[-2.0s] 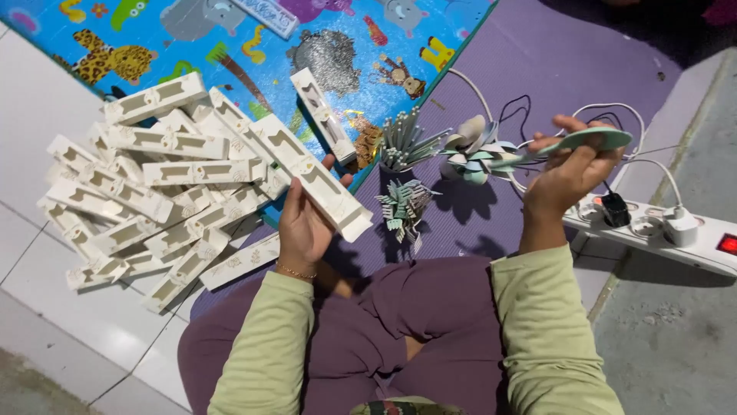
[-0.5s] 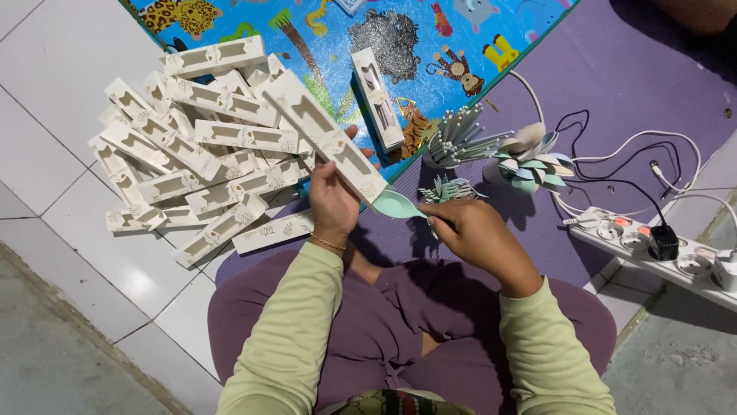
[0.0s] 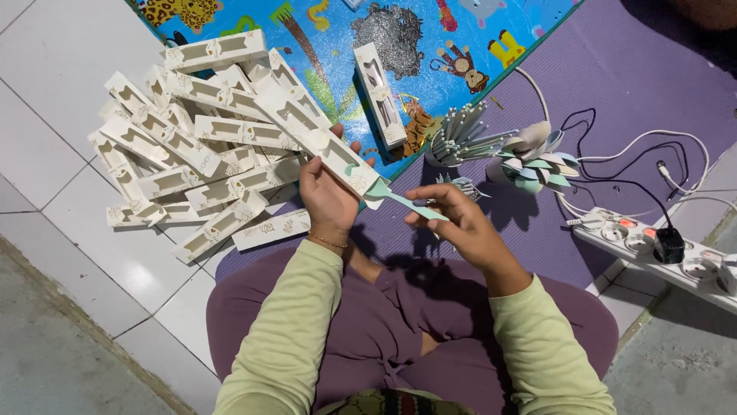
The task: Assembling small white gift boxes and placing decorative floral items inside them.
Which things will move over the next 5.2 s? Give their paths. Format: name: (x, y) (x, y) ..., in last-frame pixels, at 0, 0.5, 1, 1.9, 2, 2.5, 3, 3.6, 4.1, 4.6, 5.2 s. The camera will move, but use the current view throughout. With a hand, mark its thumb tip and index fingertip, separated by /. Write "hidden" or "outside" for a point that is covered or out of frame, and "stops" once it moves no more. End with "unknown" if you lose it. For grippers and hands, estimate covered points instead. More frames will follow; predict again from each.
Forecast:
white window gift box: (319, 139) (324, 147) (325, 147) (323, 140) (323, 140) (321, 141) (349, 149) (333, 143) (330, 139) (331, 140) (335, 142)
mint green spoon: (397, 198) (373, 185) (387, 183) (366, 173) (366, 173) (368, 172) (391, 189) (374, 178) (370, 175) (375, 174) (378, 177)
light blue fork: hidden hidden hidden (492, 189) (498, 183) (521, 179) (497, 187) (553, 187) (482, 205) hidden hidden
left hand: (322, 161)/(328, 130) (325, 162)/(332, 134) (317, 159)/(332, 129) (314, 156)/(330, 127) (312, 156)/(329, 127) (313, 154)/(330, 127) (344, 160)/(358, 136) (324, 153)/(342, 128) (319, 152)/(335, 127) (324, 150)/(334, 125) (330, 154)/(336, 128)
right hand: (429, 223)/(417, 194) (410, 223)/(407, 185) (421, 211)/(418, 190) (497, 197)/(492, 191) (505, 188)/(504, 182) (559, 163)/(562, 162) (542, 168)/(548, 172) (601, 175)/(609, 182) (482, 214)/(487, 211) (473, 205)/(479, 195) (534, 174)/(533, 182)

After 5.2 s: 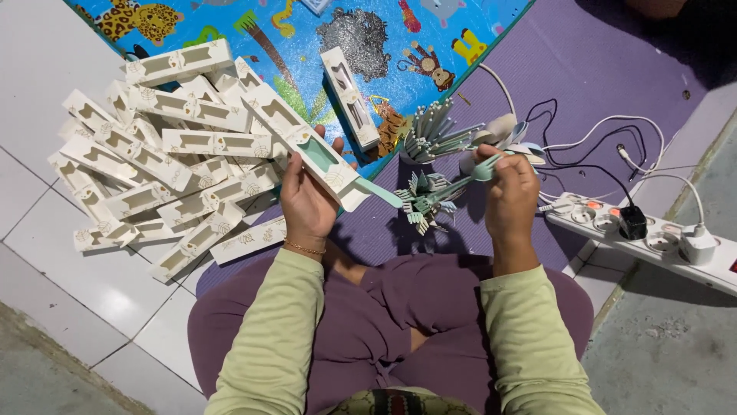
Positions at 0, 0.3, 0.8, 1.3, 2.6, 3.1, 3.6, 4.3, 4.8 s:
white window gift box: (305, 145) (308, 145) (306, 144) (292, 145) (320, 151) (308, 151) stops
mint green spoon: (350, 176) (351, 178) (351, 182) (337, 183) (350, 188) (343, 189) stops
mint green fork: (463, 183) (472, 194) (465, 256) (391, 204) (372, 207) (366, 216) (352, 205) (349, 200) (346, 197)
left hand: (301, 157)/(305, 131) (304, 156)/(309, 131) (296, 154)/(308, 127) (281, 156)/(301, 128) (315, 166)/(320, 142) (299, 162)/(320, 139) (306, 164)/(330, 142) (303, 162)/(334, 140) (293, 162)/(334, 140)
right hand: (499, 163)/(500, 170) (510, 155)/(506, 163) (454, 255)/(449, 251) (407, 210)/(393, 200) (376, 213)/(370, 205) (382, 245)/(364, 221) (361, 250)/(355, 226) (371, 239)/(360, 219) (375, 237)/(371, 229)

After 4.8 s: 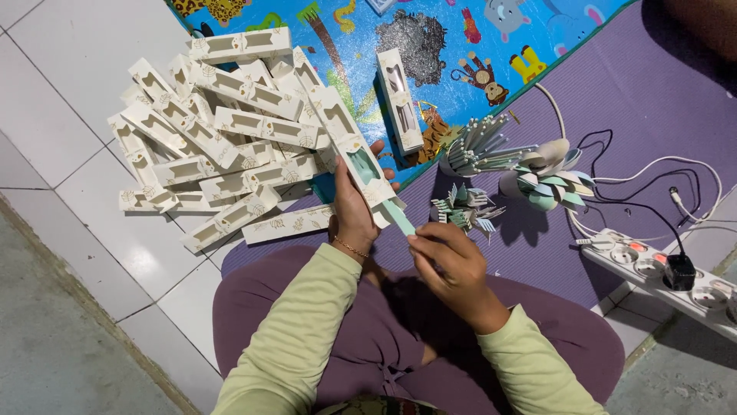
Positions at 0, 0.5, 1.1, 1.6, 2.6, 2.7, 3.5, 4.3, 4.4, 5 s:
white window gift box: (355, 153) (338, 155) (348, 156) (345, 149) (374, 156) (375, 157) (391, 161) (399, 167) (400, 167) (405, 171)
mint green spoon: (380, 194) (378, 189) (386, 190) (383, 191) (383, 173) (384, 173) (396, 175) (404, 179) (405, 179) (410, 184)
mint green fork: (388, 202) (395, 198) (396, 197) (391, 197) (388, 174) (389, 174) (392, 159) (399, 164) (401, 164) (406, 169)
left hand: (338, 158)/(379, 142) (325, 160)/(362, 144) (338, 166)/(378, 155) (335, 166)/(383, 154) (356, 170)/(409, 175) (359, 170)/(411, 176) (378, 175)/(424, 183) (380, 178)/(427, 191) (380, 182)/(428, 194) (391, 192)/(415, 184)
right hand: (411, 247)/(408, 238) (438, 235)/(439, 229) (422, 226)/(423, 221) (416, 229)/(417, 217) (417, 227)/(421, 216) (418, 226)/(421, 215) (412, 233)/(430, 192) (421, 224)/(432, 205) (422, 224)/(432, 207) (427, 221)/(432, 194)

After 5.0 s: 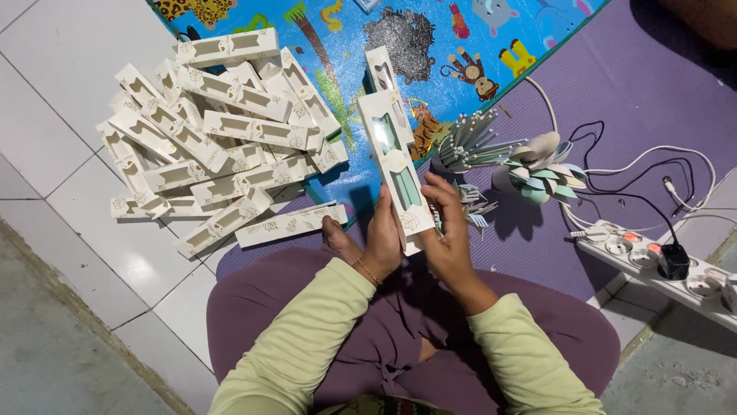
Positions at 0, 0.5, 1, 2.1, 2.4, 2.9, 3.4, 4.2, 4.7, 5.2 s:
white window gift box: (395, 167) (399, 167) (376, 185) (371, 184) (370, 181) (378, 172) (378, 173) (378, 173) (376, 178) (375, 171)
mint green spoon: (401, 180) (405, 180) (380, 197) hidden hidden hidden hidden hidden (387, 192) (382, 180)
mint green fork: (396, 165) (400, 165) (375, 184) hidden hidden hidden hidden hidden (377, 177) (374, 166)
left hand: (382, 188)/(406, 179) (372, 181)/(394, 165) (367, 169)/(371, 156) (365, 163)/(356, 144) (357, 158)/(347, 135) (356, 164)/(335, 130) (346, 164)/(340, 132) (347, 155)/(341, 128) (361, 158)/(368, 130) (354, 156)/(367, 130)
right hand: (418, 216)/(422, 189) (424, 216)/(428, 190) (395, 230)/(393, 207) (395, 224)/(395, 209) (409, 222)/(396, 216) (423, 216)/(404, 211) (418, 220)/(405, 216) (413, 220)/(404, 212) (415, 223)/(408, 207) (419, 223)/(415, 196)

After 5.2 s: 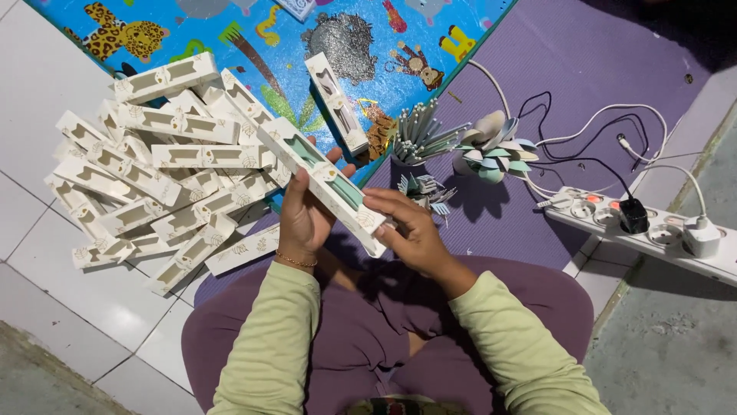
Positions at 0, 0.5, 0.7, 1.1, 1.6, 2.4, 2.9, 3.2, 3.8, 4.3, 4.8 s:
white window gift box: (324, 182) (321, 178) (321, 177) (321, 177) (326, 177) (328, 178) (348, 190) (368, 202) (378, 207) (280, 167) (244, 160)
mint green spoon: (335, 189) (329, 185) (330, 185) (332, 186) (334, 190) (337, 192) (354, 205) (369, 222) (378, 225) (285, 174) (260, 165)
mint green fork: (325, 176) (318, 172) (318, 171) (320, 172) (325, 172) (328, 173) (348, 182) (371, 200) (380, 205) (273, 159) (241, 157)
mint green chopsticks: hidden hidden hidden hidden hidden (439, 150) (487, 146) (455, 160) (456, 155) (415, 165) (355, 204)
left hand: (300, 170)/(312, 141) (294, 166)/(315, 139) (295, 167)/(316, 139) (299, 175)/(311, 140) (309, 179)/(314, 139) (311, 180)/(317, 141) (326, 179)/(350, 147) (353, 193)/(381, 175) (362, 195)/(390, 177) (257, 165)/(256, 137) (226, 169)/(220, 147)
right hand: (374, 226)/(366, 200) (472, 149)/(473, 134) (478, 146)/(478, 133) (457, 156)/(458, 139) (445, 153)/(443, 137) (469, 147)/(460, 139) (557, 142)/(570, 135) (519, 144)/(528, 135) (420, 171)/(414, 160) (420, 180)/(404, 173) (390, 212)/(378, 205)

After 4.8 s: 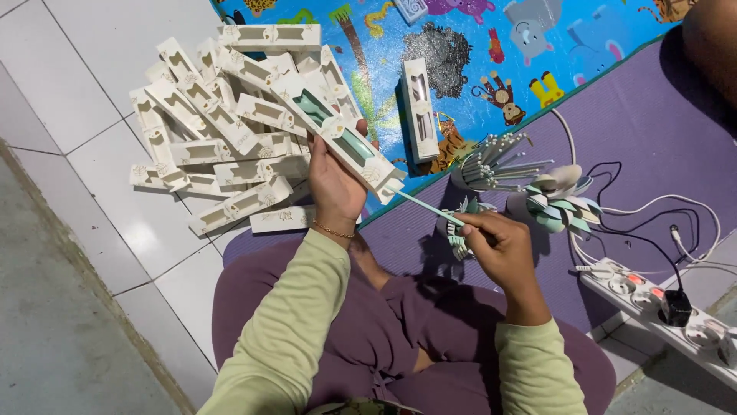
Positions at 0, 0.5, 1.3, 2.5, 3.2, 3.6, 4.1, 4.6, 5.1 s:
white window gift box: (335, 134) (341, 138) (360, 152) (381, 159) (409, 161) (417, 157) stops
mint green spoon: (348, 144) (352, 150) (365, 162) (388, 172) (414, 175) (426, 171) (435, 177) (426, 179) (424, 178)
mint green fork: (334, 130) (340, 136) (357, 148) (380, 158) (408, 159) (416, 156) (425, 157) (417, 159) (416, 159)
mint green chopsticks: (433, 209) (397, 211) (407, 222) (412, 214) hidden hidden hidden hidden hidden
left hand: (318, 137)/(317, 115) (324, 144)/(336, 114) (337, 146)/(367, 126) (358, 155)/(391, 143) (396, 164)/(408, 144) (403, 165)/(416, 141) (414, 176)/(424, 150) (409, 174)/(419, 160) (409, 172)/(416, 156)
right hand: (465, 227)/(456, 217) (423, 236)/(415, 212) (431, 253)/(413, 218) (417, 230)/(426, 220) (433, 225)/(440, 225) (451, 225)/(456, 224) (453, 227)/(457, 226) (446, 223)/(448, 223) (449, 223)/(449, 220)

